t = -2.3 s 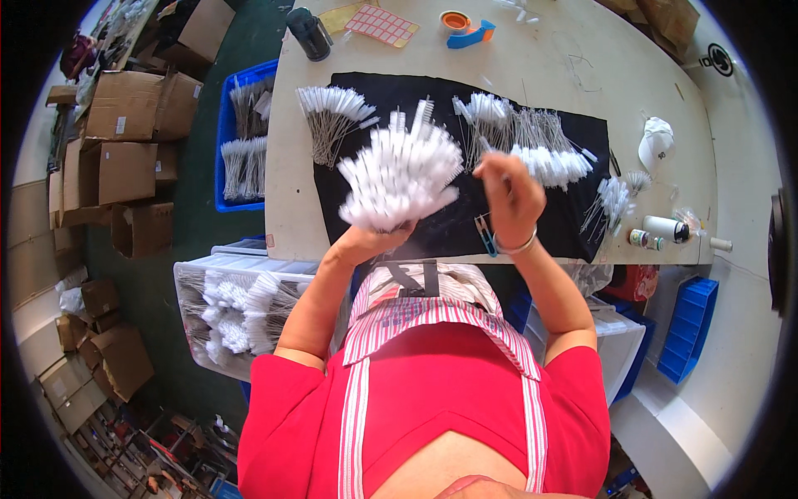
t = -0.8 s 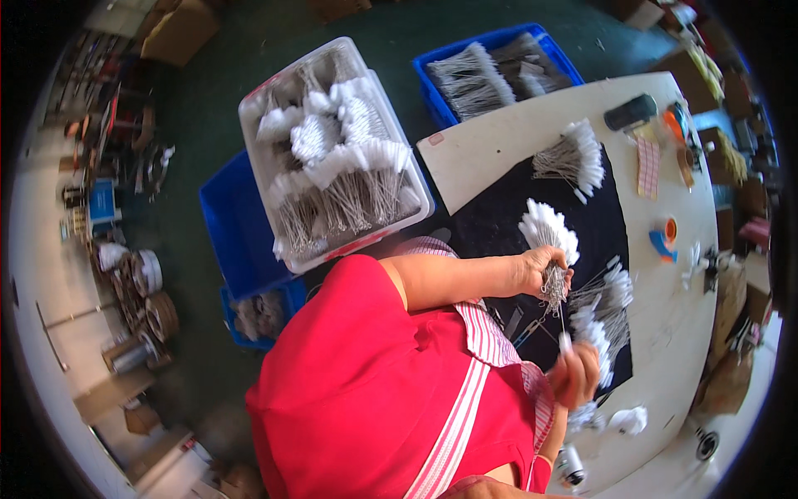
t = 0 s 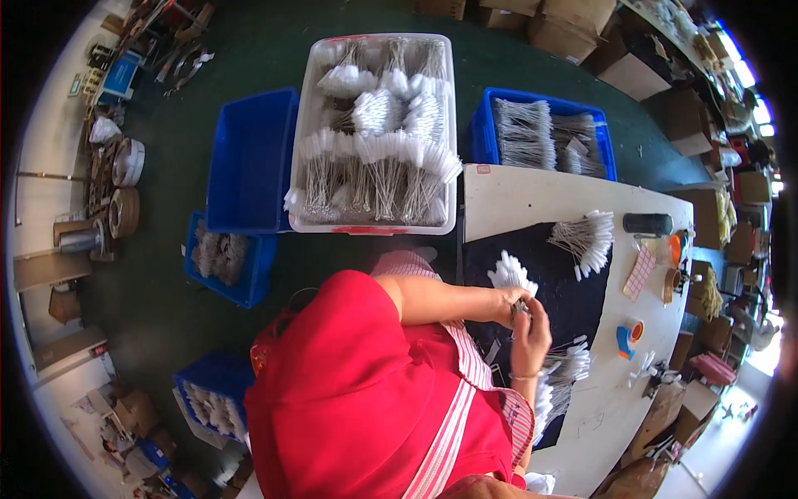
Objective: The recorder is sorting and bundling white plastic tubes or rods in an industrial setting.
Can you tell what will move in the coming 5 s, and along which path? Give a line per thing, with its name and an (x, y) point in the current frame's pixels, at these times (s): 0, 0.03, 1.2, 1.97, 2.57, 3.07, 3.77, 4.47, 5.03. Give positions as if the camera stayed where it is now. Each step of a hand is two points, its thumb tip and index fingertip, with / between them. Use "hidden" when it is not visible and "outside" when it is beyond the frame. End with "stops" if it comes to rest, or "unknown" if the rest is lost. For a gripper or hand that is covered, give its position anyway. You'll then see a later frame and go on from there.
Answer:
large bundle of white wire brushes: (512, 282) (512, 280) (511, 280) (533, 317) (542, 340) (538, 342) (531, 357) stops
left hand: (532, 303)/(530, 309) (533, 299)/(531, 306) (535, 310)/(534, 308) (503, 360)/(513, 353) (497, 366)/(507, 361) (492, 371)/(512, 368) (487, 374)/(499, 376) (489, 374)/(498, 383) unknown
right hand: (533, 310)/(543, 300) (518, 305)/(530, 295) (531, 302)/(530, 293) (532, 343)/(531, 334) (541, 374)/(558, 369) (572, 395)/(583, 391) (576, 397)/(580, 391) (573, 402)/(573, 399) (606, 398)/(602, 389)

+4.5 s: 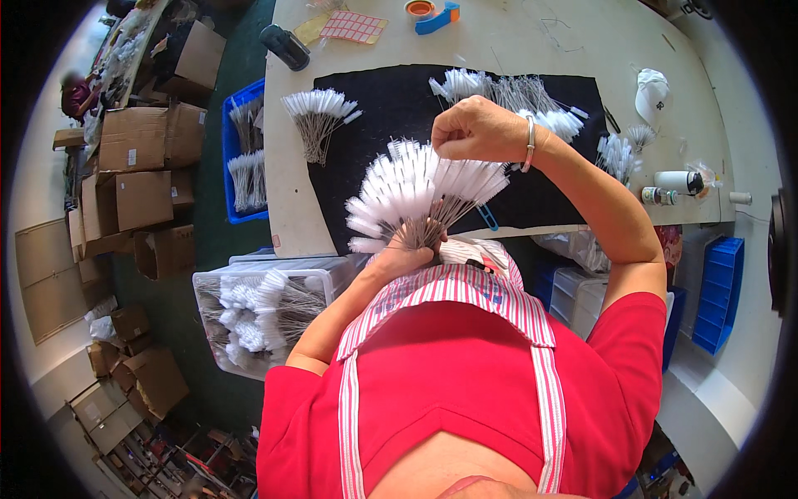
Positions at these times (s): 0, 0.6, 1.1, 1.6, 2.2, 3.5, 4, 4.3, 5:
large bundle of white wire brushes: (418, 193) (419, 192) (419, 191) (428, 189) (428, 191) (424, 206) (467, 182) (467, 168) (462, 188)
single white wire brush: hidden (430, 133) (432, 122) (434, 111) hidden (601, 128) (624, 175) hidden hidden
right hand: (444, 146)/(443, 143) (440, 85)/(431, 92) (428, 142)/(427, 138) (439, 85)/(439, 88) (419, 92)/(415, 84) (616, 126)/(608, 122) (634, 156)/(634, 160) (584, 123)/(572, 116) (560, 152)/(573, 120)

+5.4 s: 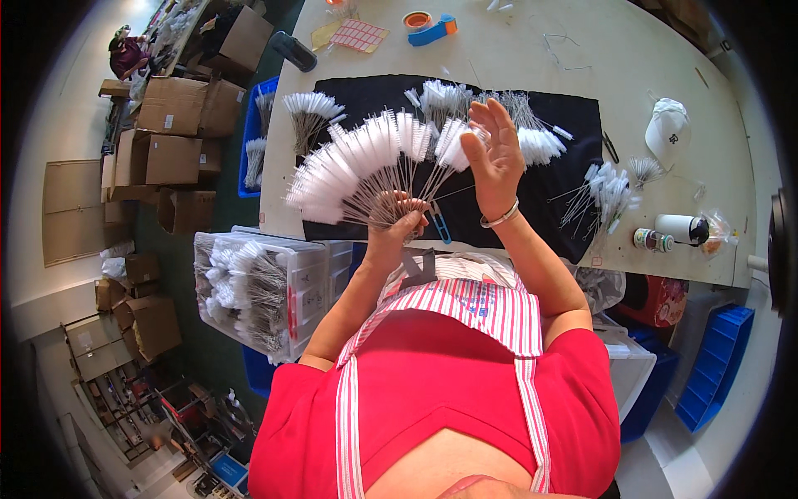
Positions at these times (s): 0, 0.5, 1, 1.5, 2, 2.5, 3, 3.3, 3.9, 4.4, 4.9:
large bundle of white wire brushes: (378, 168) (380, 157) (384, 162) (392, 159) (400, 143) (390, 152) (390, 152) (392, 153) (396, 152) (401, 156) (419, 156)
single white wire brush: hidden hidden (428, 142) (555, 122) hidden hidden hidden hidden hidden hidden hidden
left hand: (416, 213)/(408, 196) (417, 203)/(411, 189) (416, 209)/(410, 195) (420, 209)/(416, 193) (426, 202)/(427, 184) (420, 202)/(424, 192) (409, 194)/(407, 179) (399, 194)/(402, 182) (396, 189)/(408, 178) (398, 191)/(408, 179) (418, 203)/(410, 172)
right hand: (472, 133)/(487, 104) (421, 173)/(418, 172) (433, 120)/(437, 113) (575, 92)/(567, 96) (474, 184)/(471, 161) (421, 169)/(421, 161) (414, 164)/(409, 164) (408, 165)/(407, 160) (405, 172)/(404, 159) (415, 167)/(408, 158) (410, 182)/(409, 166)

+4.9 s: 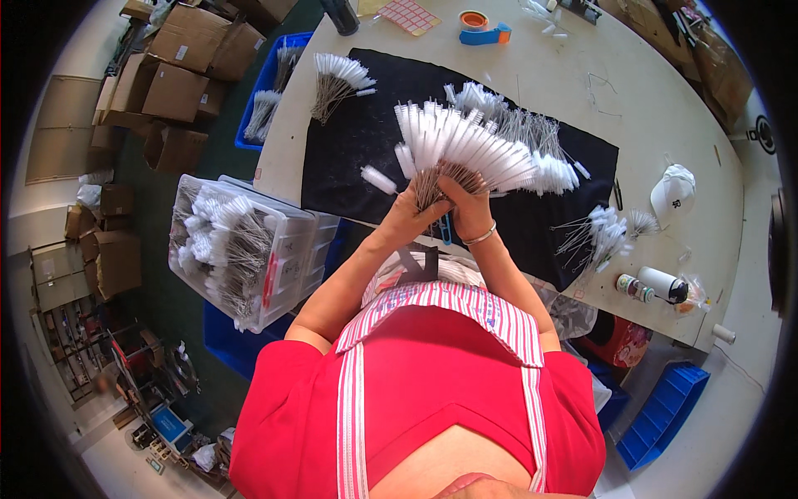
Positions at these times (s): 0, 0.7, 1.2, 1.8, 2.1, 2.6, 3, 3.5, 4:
large bundle of white wire brushes: (456, 156) (428, 198) (418, 180) (363, 158) (356, 137) (325, 91) (307, 99) (294, 148) (286, 154)
small bundle of white wire brushes: (339, 81) (339, 81) (339, 81) (340, 79) (334, 76) (301, 93) hidden hidden hidden
left hand: (443, 202)/(441, 168) (433, 268)/(447, 259) (368, 192)/(370, 195) (352, 106)/(321, 78) (337, 98)/(324, 86) (318, 117)/(320, 100) (310, 142)/(316, 115) (312, 148)/(317, 143) (306, 136)/(310, 136)
right hand: (442, 179)/(444, 163) (441, 244)/(402, 209) (410, 210)/(396, 193) (348, 179)/(353, 176) (343, 150)/(347, 154) (315, 98)/(332, 96) (295, 117)/(308, 105) (301, 155)/(317, 138) (279, 150)/(291, 139)

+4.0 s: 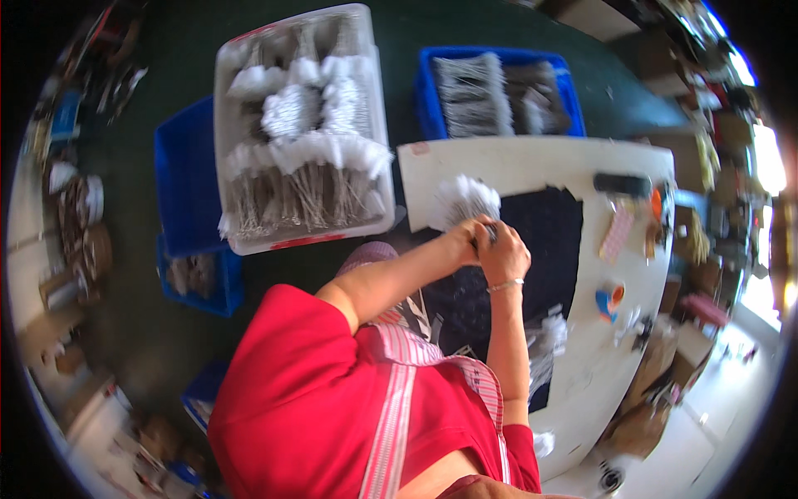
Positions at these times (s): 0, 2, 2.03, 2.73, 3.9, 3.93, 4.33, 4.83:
large bundle of white wire brushes: (471, 210) (316, 162) (306, 156) (252, 112) (261, 133) (263, 132) (267, 128) (261, 125)
left hand: (495, 221)/(497, 228) (345, 232)/(307, 182) (332, 221)/(292, 174) (272, 159)/(254, 141) (265, 166)/(258, 146) (264, 166)/(258, 146) (258, 162)/(250, 145) (257, 133)/(252, 108)
right hand: (484, 226)/(497, 227) (296, 214)/(304, 192) (283, 201)/(290, 181) (250, 138)/(262, 95) (273, 145)/(261, 110) (275, 145)/(264, 111) (277, 143)/(270, 108) (269, 140)/(264, 107)

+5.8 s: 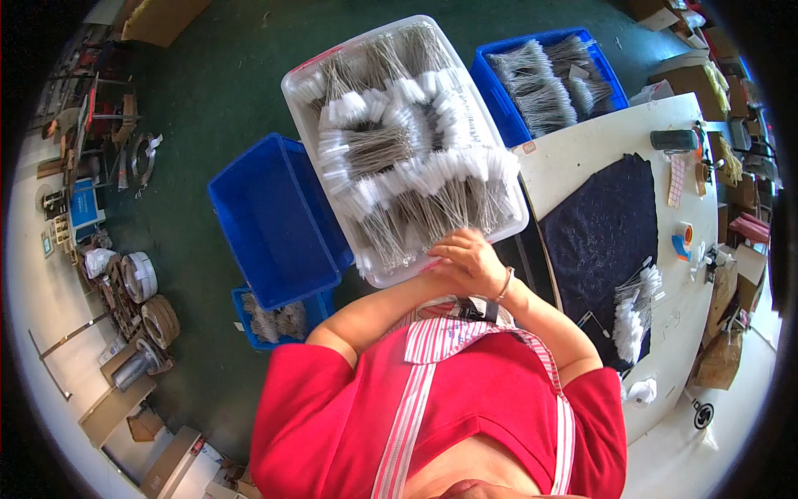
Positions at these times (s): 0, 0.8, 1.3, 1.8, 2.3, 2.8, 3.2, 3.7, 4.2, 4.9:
loose bundle of white wire brushes: (642, 284) (642, 284) (642, 284) (642, 284) (645, 286) (650, 286) (645, 291) (657, 282) (658, 293) (653, 287)
left hand: (469, 266)/(469, 257) (577, 341)/(576, 335) (623, 330)/(612, 324) (626, 235)/(613, 222) (627, 280)/(620, 272) (626, 291)/(623, 288) (627, 293)/(624, 282) (630, 285)/(626, 281) (632, 299)/(630, 292) (621, 294)/(622, 281)
right hand: (438, 270)/(436, 249) (623, 359)/(621, 334) (597, 321)/(594, 319) (602, 322)/(598, 318) (634, 347)/(634, 347) (635, 308)/(637, 301) (622, 307)/(631, 298) (619, 302)/(628, 292) (642, 317)/(642, 316) (699, 285)/(696, 279)

